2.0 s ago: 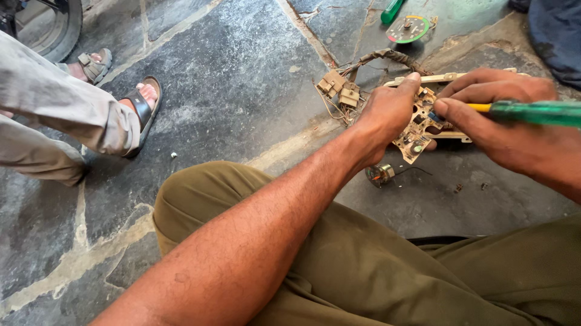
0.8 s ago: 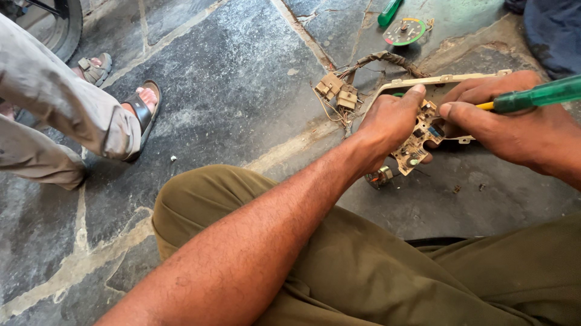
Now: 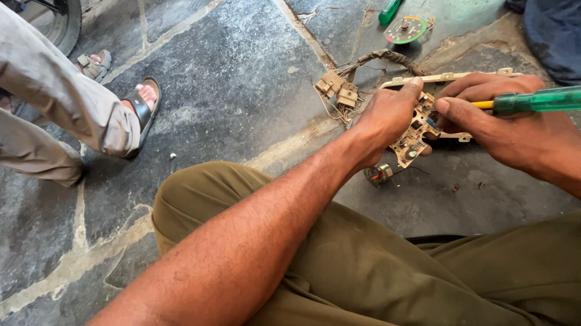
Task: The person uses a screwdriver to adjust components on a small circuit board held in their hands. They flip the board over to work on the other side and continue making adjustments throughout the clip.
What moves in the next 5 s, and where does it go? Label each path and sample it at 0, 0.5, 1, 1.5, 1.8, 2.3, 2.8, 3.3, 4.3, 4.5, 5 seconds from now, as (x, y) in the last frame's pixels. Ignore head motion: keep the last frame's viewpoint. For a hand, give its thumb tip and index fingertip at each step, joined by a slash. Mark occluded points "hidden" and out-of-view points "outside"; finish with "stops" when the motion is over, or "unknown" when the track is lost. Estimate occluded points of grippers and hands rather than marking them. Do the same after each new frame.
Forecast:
small tan circuit board: (418, 130) (418, 131) (418, 132) (419, 129) (422, 130) (425, 129) (422, 130) (423, 135) (424, 120) stops
screwdriver with green handle and yellow sleeve: (514, 104) (514, 102) (516, 100) (517, 101) (523, 91) (517, 96) (514, 98) (516, 95) (521, 72) (518, 84) (514, 109)
left hand: (417, 76)/(429, 105) (420, 78)/(431, 114) (422, 78)/(433, 116) (422, 76)/(432, 114) (425, 76)/(434, 112) (422, 77)/(428, 115) (418, 79)/(425, 114) (418, 84)/(420, 117) (416, 68)/(428, 101) (419, 67)/(419, 94) (419, 66)/(426, 100)
right hand: (443, 102)/(441, 111) (442, 101)/(441, 106) (443, 103)/(445, 111) (444, 103)/(448, 108) (453, 94)/(447, 102) (446, 99)/(441, 101) (444, 103)/(437, 102) (445, 107)/(440, 108) (454, 75)/(443, 85) (438, 90)/(442, 94) (436, 99)/(440, 95)

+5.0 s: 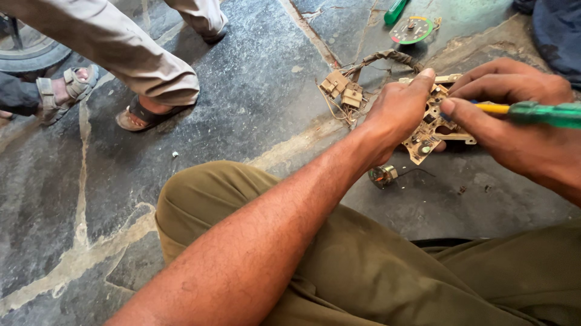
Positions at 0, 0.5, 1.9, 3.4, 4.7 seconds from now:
small tan circuit board: (429, 125) (429, 126) (427, 132) (429, 130) (435, 137)
screwdriver with green handle and yellow sleeve: (527, 112) (531, 101) (527, 105) (528, 104) (537, 96)
left hand: (428, 68)/(434, 102) (427, 68)/(433, 104) (428, 77)/(427, 120) (428, 73)/(436, 111) (437, 81)/(422, 129)
right hand: (446, 102)/(450, 97) (448, 95)/(453, 93) (446, 114)/(454, 111) (443, 102)/(450, 99) (456, 108)/(460, 108)

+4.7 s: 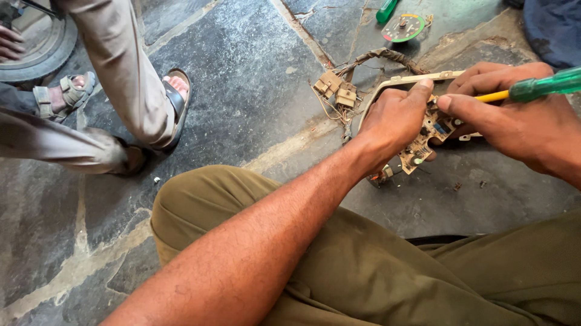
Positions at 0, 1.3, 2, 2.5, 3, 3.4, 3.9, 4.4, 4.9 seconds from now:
screwdriver with green handle and yellow sleeve: (526, 91) (528, 92) (527, 91) (519, 105) (523, 105) (519, 104) (525, 100) (542, 85) (533, 92)
left hand: (427, 79)/(414, 127) (427, 70)/(428, 114) (427, 79)/(417, 124) (419, 76)/(429, 112) (422, 74)/(426, 118) (422, 74)/(430, 113) (422, 79)/(429, 116) (415, 58)/(440, 90) (419, 61)/(439, 97)
right hand: (446, 104)/(450, 105) (447, 97)/(449, 99) (443, 110)/(447, 117) (437, 104)/(440, 99) (441, 113)/(447, 110) (439, 108)/(441, 103) (444, 112)/(447, 109) (455, 88)/(451, 87) (446, 98)/(450, 96)

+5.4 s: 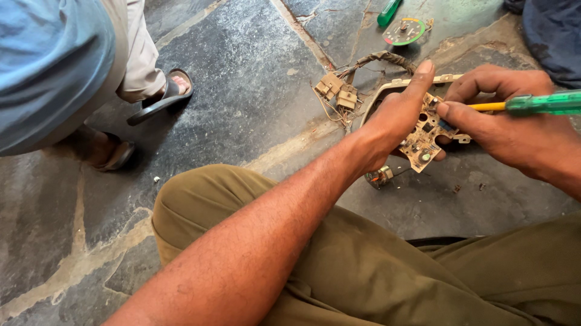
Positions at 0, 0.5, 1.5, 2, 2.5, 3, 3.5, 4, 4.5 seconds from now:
screwdriver with green handle and yellow sleeve: (524, 105) (525, 107) (528, 99) (531, 97) (534, 94) (553, 84) (548, 83) (544, 47) (537, 49)
left hand: (423, 66)/(436, 106) (430, 53)/(424, 81) (391, 46)/(453, 112) (392, 51)/(453, 117) (389, 50)/(450, 111) (393, 49)/(449, 107) (409, 66)/(451, 108) (422, 82)/(452, 106) (423, 83)/(454, 109)
right hand: (442, 109)/(450, 105) (445, 114)/(451, 115) (446, 104)/(450, 106) (447, 110)/(449, 106) (450, 100)/(447, 97) (497, 55)/(478, 78) (471, 72)/(480, 68) (491, 55)/(477, 72) (487, 58)/(469, 83)

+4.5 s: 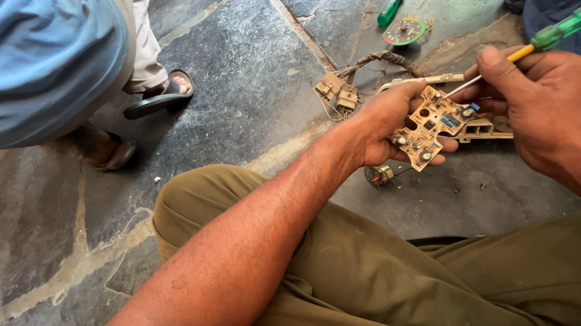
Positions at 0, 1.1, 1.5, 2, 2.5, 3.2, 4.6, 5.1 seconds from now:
small tan circuit board: (431, 125) (427, 131) (427, 131) (425, 135) (427, 136) (426, 133) (420, 130) (418, 128)
screwdriver with green handle and yellow sleeve: (538, 43) (508, 66) (512, 66) (503, 70) (517, 81) (517, 70) (513, 80) (513, 83)
left hand: (423, 79)/(454, 106) (418, 77)/(449, 114) (417, 73)/(449, 109) (415, 69)/(447, 119) (417, 69)/(448, 122) (414, 68)/(447, 115) (416, 87)/(440, 108) (411, 88)/(435, 107)
right hand: (488, 54)/(469, 79) (450, 92)/(453, 87) (453, 90)/(451, 90) (449, 99)/(448, 102) (454, 109)/(461, 108) (449, 101)/(449, 100) (451, 106)/(446, 99) (448, 108)/(444, 101)

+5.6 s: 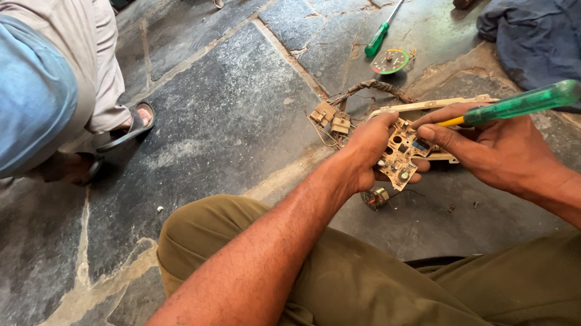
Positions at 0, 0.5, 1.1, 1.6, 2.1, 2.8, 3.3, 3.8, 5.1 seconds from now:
screwdriver with green handle and yellow sleeve: (484, 114) (487, 115) (492, 119) (495, 119) (490, 118) (487, 114) (485, 106) stops
right hand: (426, 134)/(422, 124) (430, 133)/(428, 128) (429, 134)/(428, 130) (432, 135)/(432, 136) (425, 132)/(424, 130) (428, 135)/(430, 140) (431, 130)/(426, 125) (431, 127)/(426, 127) (432, 123)/(419, 128)

